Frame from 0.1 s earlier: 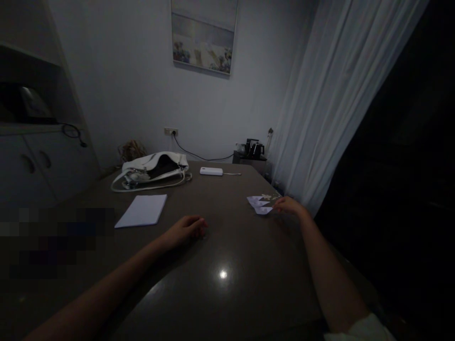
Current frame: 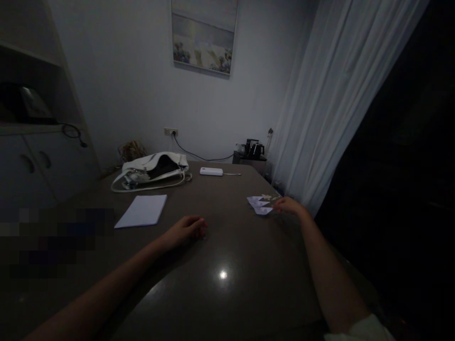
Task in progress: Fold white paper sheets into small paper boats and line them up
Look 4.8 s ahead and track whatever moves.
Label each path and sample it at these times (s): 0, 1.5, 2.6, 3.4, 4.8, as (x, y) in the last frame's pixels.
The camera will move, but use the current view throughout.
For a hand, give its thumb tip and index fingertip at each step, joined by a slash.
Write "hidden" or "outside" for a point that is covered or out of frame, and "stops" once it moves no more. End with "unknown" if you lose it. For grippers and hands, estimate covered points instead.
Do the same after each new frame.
left hand: (206, 219)/(207, 227) (145, 227)/(151, 212) (143, 218)/(145, 217) (139, 227)/(144, 222) (152, 216)/(152, 218)
right hand: (273, 206)/(274, 210) (228, 218)/(233, 223) stops

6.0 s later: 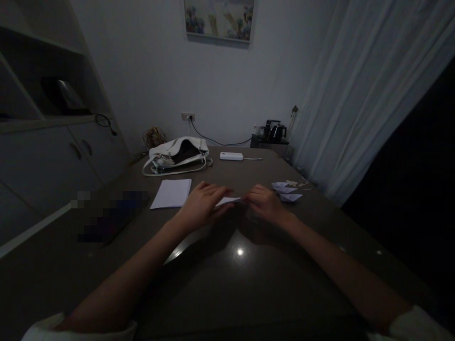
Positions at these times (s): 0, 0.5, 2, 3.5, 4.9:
white paper sheet: (229, 200) (231, 197) (226, 209) (240, 212) (240, 220)
left hand: (231, 205)/(231, 194) (221, 192)/(217, 188) (226, 206)/(225, 198) (231, 206)/(232, 202) (231, 212)/(230, 213)
right hand: (245, 200)/(243, 203) (244, 197)/(246, 195) (236, 209)/(233, 209) (238, 200)/(238, 201) (239, 200)/(241, 205)

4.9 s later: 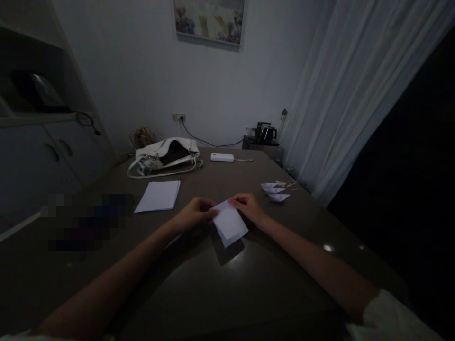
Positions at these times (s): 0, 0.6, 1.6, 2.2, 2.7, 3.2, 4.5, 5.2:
white paper sheet: (229, 222) (222, 225) (219, 228) (217, 229) (217, 229) (218, 229) (218, 229) (219, 219)
left hand: (220, 213)/(219, 214) (213, 215)/(214, 217) (214, 216)/(213, 221) (214, 217)/(214, 222) (212, 218)/(214, 222) (210, 218)/(213, 222) (209, 217)/(213, 222) (208, 211)/(215, 210)
right hand: (229, 201)/(231, 206) (228, 210)/(228, 205) (228, 215)/(228, 212) (230, 220)/(234, 217) (229, 223)/(233, 220) (230, 225)/(236, 223) (228, 223)/(236, 224) (230, 217)/(231, 215)

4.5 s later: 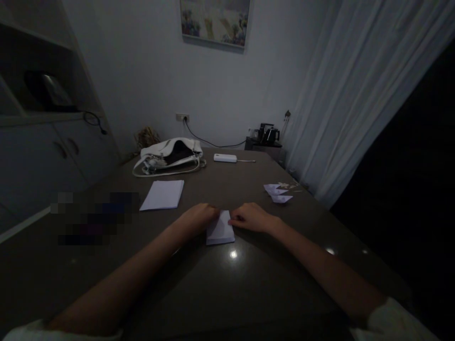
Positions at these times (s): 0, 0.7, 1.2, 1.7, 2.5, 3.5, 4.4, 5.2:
white paper sheet: (220, 228) (222, 219) (221, 220) (221, 220) (221, 220) (221, 220) (217, 224) (221, 209)
left hand: (212, 217)/(215, 222) (211, 211)/(217, 210) (213, 223)/(213, 211) (211, 228)/(213, 210) (210, 228)/(213, 211) (210, 228)/(213, 211) (212, 221)/(218, 212) (216, 194)/(213, 203)
right hand: (231, 223)/(238, 224) (232, 217)/(233, 215) (232, 220)/(231, 218) (232, 219)/(231, 216) (234, 227)/(237, 223) (231, 212)/(230, 211) (235, 215)/(226, 210) (238, 210)/(240, 208)

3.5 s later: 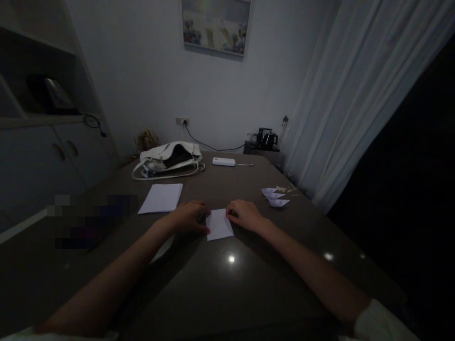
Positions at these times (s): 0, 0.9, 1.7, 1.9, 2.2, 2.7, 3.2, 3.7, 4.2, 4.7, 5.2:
white paper sheet: (219, 224) (215, 228) (218, 213) (222, 208) (223, 211) (229, 225) (223, 222) stops
left hand: (208, 232)/(211, 215) (209, 225)/(216, 216) (214, 198)/(211, 207) (216, 199)/(213, 201) (219, 205)/(213, 205) (229, 219)/(229, 219) (228, 217)/(221, 208) (226, 213)/(224, 215) (227, 212)/(223, 215) (226, 211)/(222, 215) (225, 209)/(220, 212)
right hand: (229, 216)/(228, 215) (233, 219)/(224, 214) (235, 214)/(238, 212) (240, 208)/(243, 201) (240, 206)/(240, 201) (233, 214)/(234, 210) (234, 209)/(230, 209) (231, 213)/(231, 211) (231, 213)/(229, 210) (233, 210)/(233, 214) (227, 216)/(231, 227)

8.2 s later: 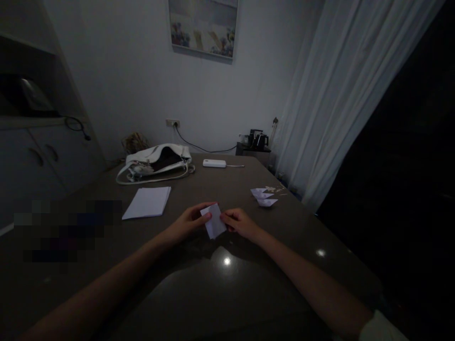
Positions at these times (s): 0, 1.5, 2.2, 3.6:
white paper sheet: (214, 221) (215, 230) (217, 232) (217, 233)
left hand: (213, 215)/(219, 205) (210, 226)/(211, 218) (212, 233)/(217, 234) (213, 234)/(216, 237)
right hand: (220, 215)/(224, 225) (223, 226)/(215, 222) stops

